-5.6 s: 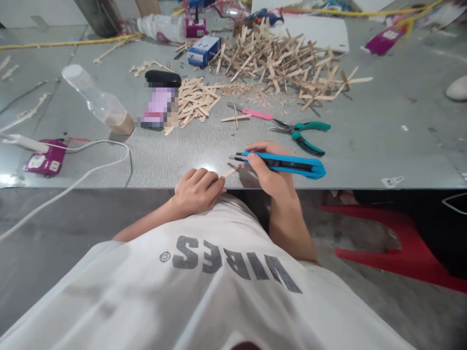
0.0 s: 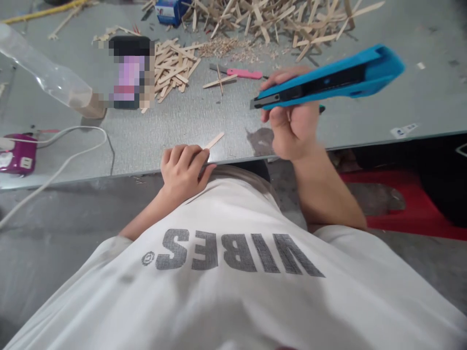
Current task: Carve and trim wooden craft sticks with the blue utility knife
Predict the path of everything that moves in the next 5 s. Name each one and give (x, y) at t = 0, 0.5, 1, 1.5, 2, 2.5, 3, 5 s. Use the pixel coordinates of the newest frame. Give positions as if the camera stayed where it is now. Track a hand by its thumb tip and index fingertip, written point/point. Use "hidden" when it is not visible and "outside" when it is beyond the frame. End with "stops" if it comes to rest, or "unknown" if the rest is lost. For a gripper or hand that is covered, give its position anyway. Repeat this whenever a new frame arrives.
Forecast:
blue utility knife: (328, 81) (305, 105) (273, 124) (270, 130) (271, 131) (267, 131) (259, 156) (270, 133)
left hand: (215, 165)/(208, 154) (222, 166)/(207, 145) (212, 162)/(208, 148) (222, 162)/(212, 145) (220, 158)/(211, 145) (220, 167)/(205, 156) (210, 167)/(220, 137) (199, 155)/(210, 127)
right hand: (260, 110)/(246, 88) (252, 93)/(263, 105) (219, 130)/(222, 133) (221, 136)/(221, 135) (220, 132)/(220, 138) (215, 139)/(219, 148) (219, 145)/(218, 150) (232, 147)/(216, 139)

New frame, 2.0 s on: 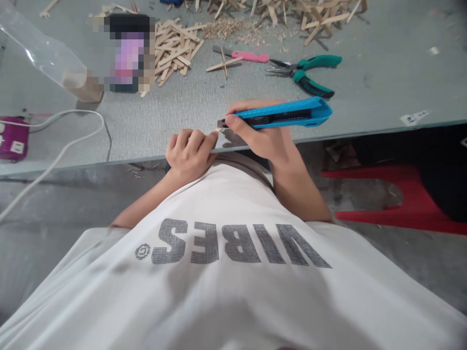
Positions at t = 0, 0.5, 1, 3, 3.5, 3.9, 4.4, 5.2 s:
blue utility knife: (278, 115) (273, 116) (264, 143) (276, 119) (260, 104) (259, 99) stops
wooden craft stick: (213, 135) (218, 137) (210, 138) hidden (202, 125) (202, 122) (202, 119) (204, 117)
left hand: (222, 147)/(213, 135) (222, 156)/(206, 145) (212, 155)/(223, 124) (201, 143)/(212, 113) (200, 144)/(208, 115) (204, 144)/(209, 111) (202, 141)/(209, 102) (204, 144)/(208, 101)
right hand: (224, 116)/(223, 124) (218, 124)/(222, 136) (222, 132)/(220, 138) (236, 134)/(218, 126) (221, 111)/(212, 107) (216, 105)/(209, 106) (218, 111)/(211, 107) (219, 113)/(213, 103)

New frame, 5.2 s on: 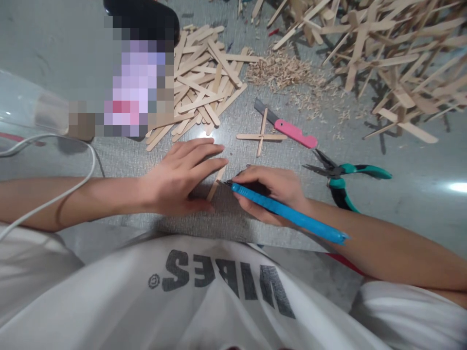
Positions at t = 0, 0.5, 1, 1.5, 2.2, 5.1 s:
blue utility knife: (285, 211) (285, 211) (290, 214) (285, 221) (285, 223) (314, 192)
left hand: (209, 203)/(227, 165) (205, 200)/(225, 166) (204, 204)/(226, 169) (204, 203)/(228, 168) (210, 178)/(213, 162) (295, 167)/(296, 187)
right hand: (235, 196)/(232, 189) (233, 196)/(225, 184) (236, 198)/(221, 193) (232, 212)/(223, 192) (232, 210)/(224, 194) (289, 105)/(251, 75)

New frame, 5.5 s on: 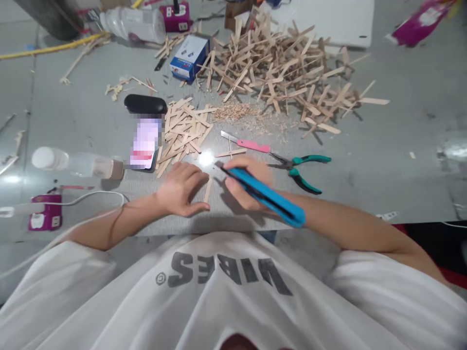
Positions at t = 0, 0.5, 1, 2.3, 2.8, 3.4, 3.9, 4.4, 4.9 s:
blue utility knife: (261, 193) (260, 208) hidden (258, 202) (260, 198) (257, 199) stops
left hand: (210, 211)/(206, 178) (210, 214)/(212, 186) (208, 209)/(210, 179) (203, 195)/(207, 171) (203, 200)/(214, 178) (206, 207)/(214, 176) stops
right hand: (228, 181)/(224, 172) (224, 197)/(219, 196) unknown

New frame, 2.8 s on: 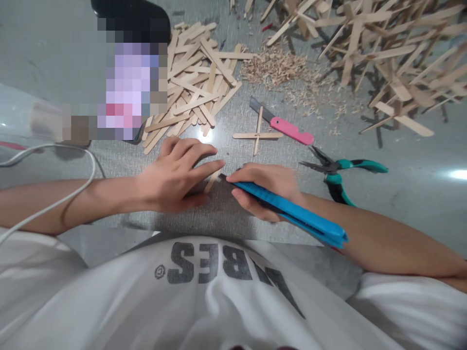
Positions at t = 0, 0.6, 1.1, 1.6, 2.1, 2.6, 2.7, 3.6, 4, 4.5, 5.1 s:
blue utility knife: (287, 209) (283, 209) (279, 208) (279, 206) (278, 205) (278, 205) (278, 206) (278, 208) (281, 204) (281, 207) (283, 204)
left hand: (201, 189)/(222, 164) (203, 197)/(222, 161) (203, 197)/(223, 162) (204, 195)/(223, 161) (205, 195)/(225, 161) stops

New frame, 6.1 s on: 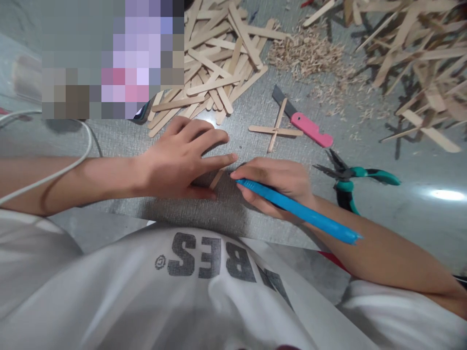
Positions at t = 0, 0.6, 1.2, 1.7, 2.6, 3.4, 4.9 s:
blue utility knife: (296, 208) (298, 208) (300, 199) (299, 201) (303, 197) (300, 199) (292, 220)
wooden craft stick: (220, 172) (220, 173) (219, 173) (219, 173) (218, 173) (218, 174) (225, 164)
left hand: (211, 190)/(234, 158) (207, 187)/(233, 157) (209, 188)/(232, 156) (210, 188)/(231, 156) (209, 187)/(233, 156) (209, 189)/(233, 156) (213, 190)/(224, 168)

